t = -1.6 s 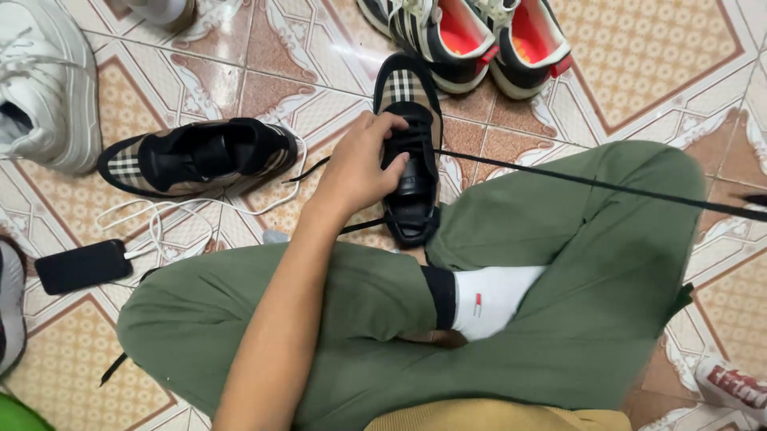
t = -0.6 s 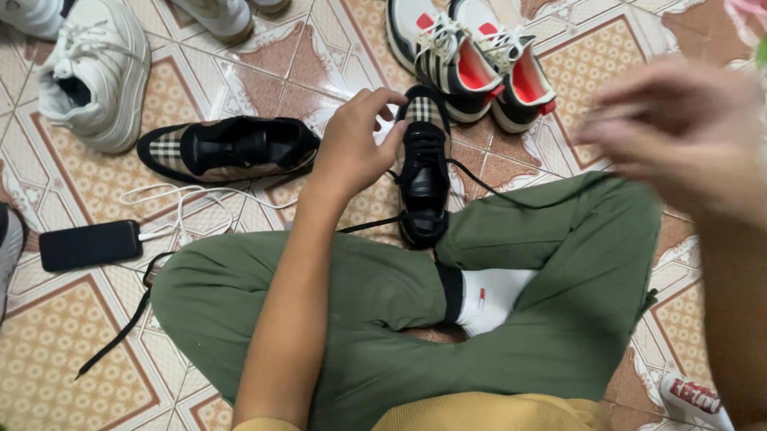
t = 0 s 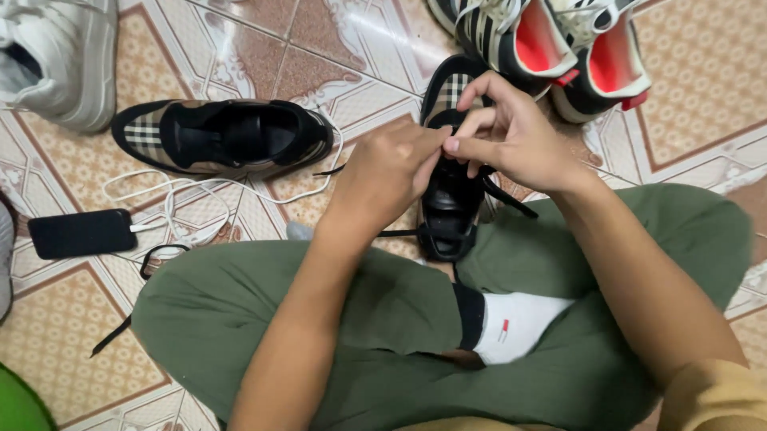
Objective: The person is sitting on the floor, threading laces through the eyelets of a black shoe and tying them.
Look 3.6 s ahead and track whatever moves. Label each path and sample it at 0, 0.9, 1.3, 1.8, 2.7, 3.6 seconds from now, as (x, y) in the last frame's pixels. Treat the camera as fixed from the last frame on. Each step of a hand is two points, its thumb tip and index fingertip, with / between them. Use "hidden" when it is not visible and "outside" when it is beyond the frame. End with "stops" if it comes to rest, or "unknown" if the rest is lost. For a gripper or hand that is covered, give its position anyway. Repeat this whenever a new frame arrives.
black shoelace: (458, 162) (455, 137) (452, 144) (447, 143) (437, 154) (444, 169)
black sneaker with plaid toe: (453, 165) (453, 165) (453, 165) (453, 165) (438, 160) (443, 168)
left hand: (436, 152)/(446, 140) (431, 143)/(434, 128) (420, 153)/(416, 157) (417, 152)/(412, 158) (415, 165)/(412, 164) (417, 179)/(411, 161)
right hand: (454, 149)/(463, 112) (461, 124)/(466, 106) (497, 116)/(495, 97) (503, 124)/(509, 103) (432, 177)/(435, 171) (459, 199)/(466, 200)

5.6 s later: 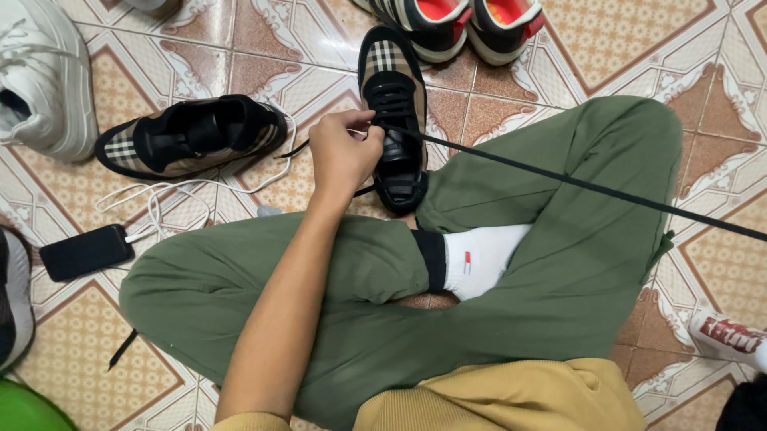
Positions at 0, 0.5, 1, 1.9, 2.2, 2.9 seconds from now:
black shoelace: (479, 153) (523, 154) (641, 155) (396, 107) stops
black sneaker with plaid toe: (394, 122) (393, 120) (516, 129) (393, 98) (390, 92) (391, 99)
left hand: (370, 132)/(371, 114) (420, 154)/(424, 138) (583, 205)/(561, 222) (393, 131)/(393, 134) (399, 120)/(402, 129) (403, 115)/(406, 125)

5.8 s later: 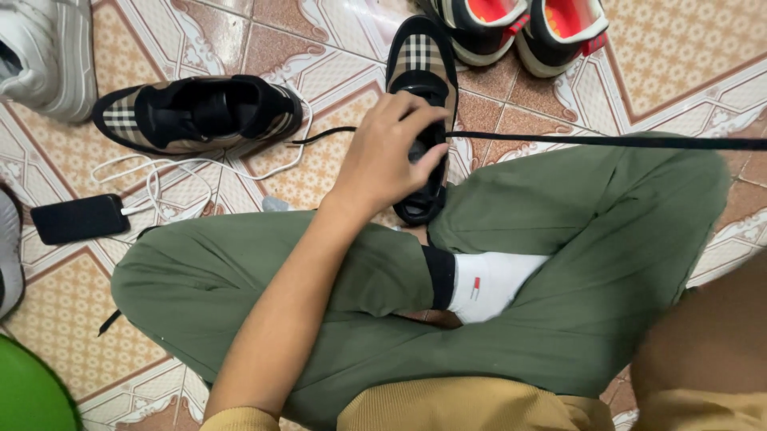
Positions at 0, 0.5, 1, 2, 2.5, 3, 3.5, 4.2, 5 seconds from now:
black shoelace: (527, 138) (410, 97) (401, 95) (392, 119) (390, 119) (391, 130) (392, 132) (431, 164) (514, 212)
black sneaker with plaid toe: (422, 120) (406, 109) (406, 109) (409, 117) (412, 125) (413, 128) (417, 127) (420, 137) (448, 158)
left hand: (438, 149)/(442, 118) (399, 114)/(413, 88) (381, 103)/(397, 84) (378, 128)/(374, 126) (377, 125)/(372, 127) (386, 134)/(380, 129) (386, 149)/(381, 133) (382, 157)/(382, 133) (422, 170)/(426, 134)
right hand: (715, 109)/(736, 100) (419, 99)/(420, 80) (408, 83)/(421, 69) (404, 143)/(405, 140) (394, 140)/(398, 139) (395, 145)/(396, 139) (394, 136)/(401, 138) (539, 227)/(543, 228) (670, 315)/(674, 311)

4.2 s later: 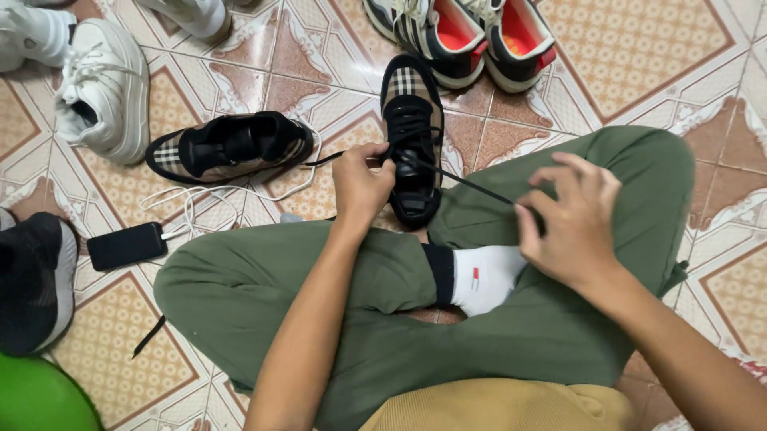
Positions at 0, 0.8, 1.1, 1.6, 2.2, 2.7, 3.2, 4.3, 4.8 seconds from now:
black shoelace: (425, 165) (496, 192) (505, 189) (520, 181) (417, 145) (414, 142) stops
black sneaker with plaid toe: (412, 141) (432, 148) (459, 141) (459, 141) (431, 141) (417, 138) stops
left hand: (386, 165)/(385, 147) (417, 168)/(417, 139) (475, 196)/(488, 180) (527, 189)/(546, 169) (429, 160)/(426, 155) (424, 153)/(421, 153) (425, 150)/(417, 160) (425, 148)/(417, 160) (426, 149)/(423, 152)
right hand: (522, 208)/(526, 208) (643, 263)/(645, 258) (639, 203)/(637, 201) (590, 173)/(574, 177) (438, 167)/(441, 151) (438, 159)/(437, 150) (441, 160)/(436, 147) (438, 157)/(437, 144) (442, 154)/(439, 148)

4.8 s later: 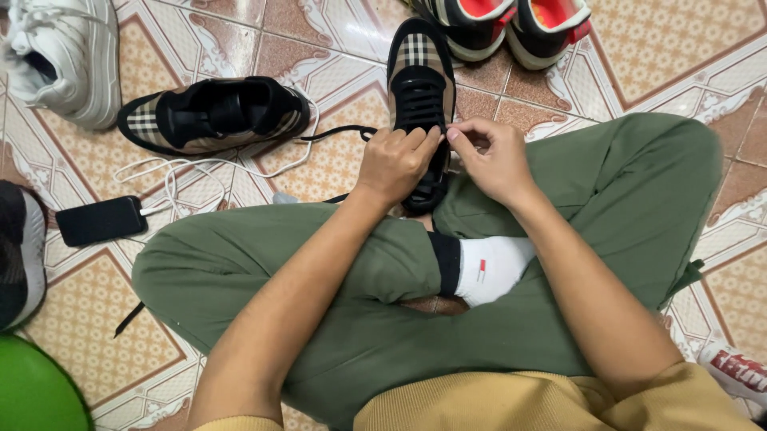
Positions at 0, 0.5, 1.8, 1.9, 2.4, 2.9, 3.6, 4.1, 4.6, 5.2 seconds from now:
black shoelace: (423, 114) (420, 115) (462, 133) (457, 135) (437, 126) (417, 124) stops
left hand: (437, 130)/(433, 133) (432, 127)/(429, 132) (426, 138)/(426, 136) (426, 138)/(425, 137) (383, 140)/(381, 125) (379, 151)/(381, 166) (388, 137)/(374, 140) (382, 135)/(370, 138) (369, 135)/(373, 140) (420, 136)/(410, 76)
right hand: (452, 135)/(449, 128) (467, 129)/(465, 130) (658, 108)/(655, 107) (663, 105)/(659, 104) (665, 108)/(675, 104) (458, 142)/(441, 144) (456, 127)/(451, 128) (461, 125)/(456, 134) (474, 125)/(468, 129) (422, 132)/(420, 130)

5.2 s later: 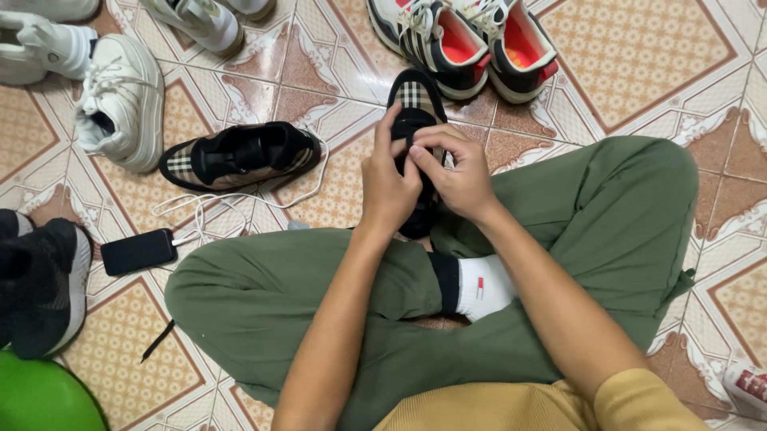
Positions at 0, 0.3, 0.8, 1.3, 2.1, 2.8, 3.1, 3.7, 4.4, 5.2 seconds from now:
black shoelace: (407, 141) (409, 141) (407, 141) (412, 134) (414, 134) (417, 148) (416, 151) (421, 155) (415, 147) (408, 137)
left hand: (411, 154)/(399, 105) (415, 164)/(400, 95) (400, 146)/(384, 104) (410, 150)/(408, 111) (394, 150)/(400, 130) (371, 167)/(372, 153) (391, 173)/(387, 161) (382, 175)/(384, 173) (375, 152)/(390, 144) (405, 159)/(396, 126)
right hand: (412, 150)/(410, 148) (413, 154)/(409, 148) (425, 147)/(427, 152) (414, 148)/(416, 146) (431, 132)/(432, 144) (480, 148)/(477, 139) (441, 159)/(439, 151) (457, 161)/(458, 161) (458, 150)/(448, 138) (416, 147)/(419, 116)

